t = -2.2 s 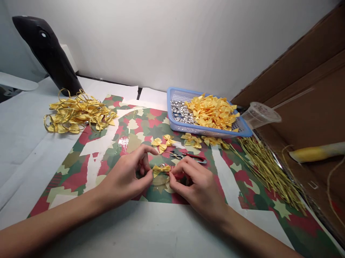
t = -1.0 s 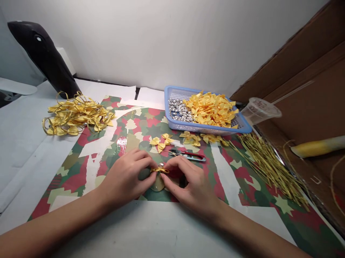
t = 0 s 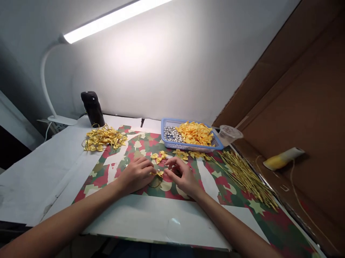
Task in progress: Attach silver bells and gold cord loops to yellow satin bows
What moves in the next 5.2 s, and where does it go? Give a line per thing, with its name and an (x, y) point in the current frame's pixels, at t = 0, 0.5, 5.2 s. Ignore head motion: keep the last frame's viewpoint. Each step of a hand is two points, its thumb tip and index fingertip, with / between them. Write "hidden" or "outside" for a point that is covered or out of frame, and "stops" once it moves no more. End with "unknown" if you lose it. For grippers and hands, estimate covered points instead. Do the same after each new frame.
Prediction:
right hand: (165, 170)/(166, 168) (164, 182)/(163, 178) unknown

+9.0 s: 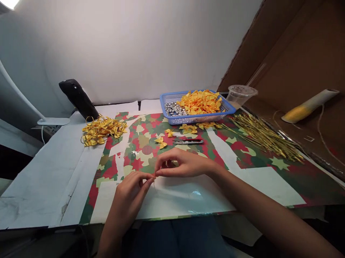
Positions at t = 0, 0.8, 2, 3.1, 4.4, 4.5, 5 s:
left hand: (150, 179)/(153, 182) (150, 179)/(153, 183) (151, 180)/(153, 185) (149, 186)/(153, 193) (147, 183)/(150, 186) (147, 182)/(150, 181) (150, 141)/(153, 135)
right hand: (158, 174)/(158, 179) (158, 177)/(158, 180) (166, 138)/(168, 140) (135, 123)/(138, 123) (131, 123)/(136, 126) (134, 127)/(138, 130) (151, 132)/(151, 135)

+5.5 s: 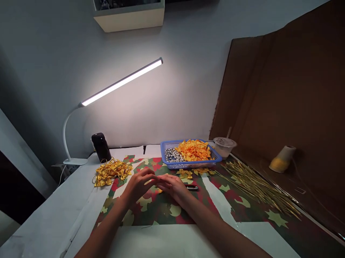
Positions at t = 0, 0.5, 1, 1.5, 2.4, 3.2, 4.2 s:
left hand: (157, 179)/(157, 182) (152, 176)/(152, 178) (156, 177)/(151, 174) (157, 177)/(156, 172) (159, 180)/(158, 176) (158, 179)/(154, 177) (158, 184)/(159, 184)
right hand: (159, 177)/(159, 178) (161, 175)/(158, 176) (161, 176)/(162, 175) (155, 182)/(157, 181) (158, 179)/(155, 176) stops

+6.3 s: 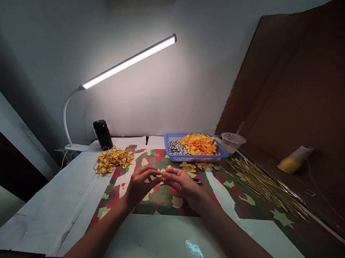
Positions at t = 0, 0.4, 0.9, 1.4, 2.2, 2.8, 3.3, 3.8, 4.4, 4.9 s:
left hand: (162, 177)/(162, 177) (158, 173)/(161, 176) (158, 166)/(153, 176) (161, 166)/(159, 177) (165, 170)/(166, 171) (164, 171)/(167, 177) (165, 171)/(168, 174) (162, 168)/(165, 173) (164, 171)/(169, 174) (164, 169)/(172, 175)
right hand: (163, 174)/(165, 173) (163, 171)/(162, 169) (164, 169)/(166, 168) (160, 174)/(159, 174) (166, 174)/(158, 169) (165, 171)/(163, 176) (166, 173)/(159, 174) (166, 172)/(159, 171) (167, 173)/(163, 175) (167, 171)/(164, 173)

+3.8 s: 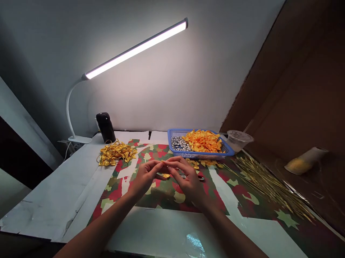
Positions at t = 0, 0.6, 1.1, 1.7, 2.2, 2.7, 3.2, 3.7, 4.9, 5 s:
left hand: (165, 162)/(168, 167) (168, 166)/(172, 169) (168, 164)/(175, 170) (168, 166)/(173, 169) (167, 165)/(173, 170) (169, 168)/(175, 171) (164, 170)/(173, 172) (168, 169)/(168, 169) (166, 163)/(169, 171) (167, 164)/(169, 171)
right hand: (170, 167)/(163, 166) (170, 168)/(166, 170) (171, 166)/(167, 168) (171, 168)/(168, 170) (171, 170)/(163, 169) (170, 167)/(166, 170) (170, 169)/(165, 171) (168, 168)/(169, 168) (168, 170)/(165, 171) (168, 170)/(165, 172)

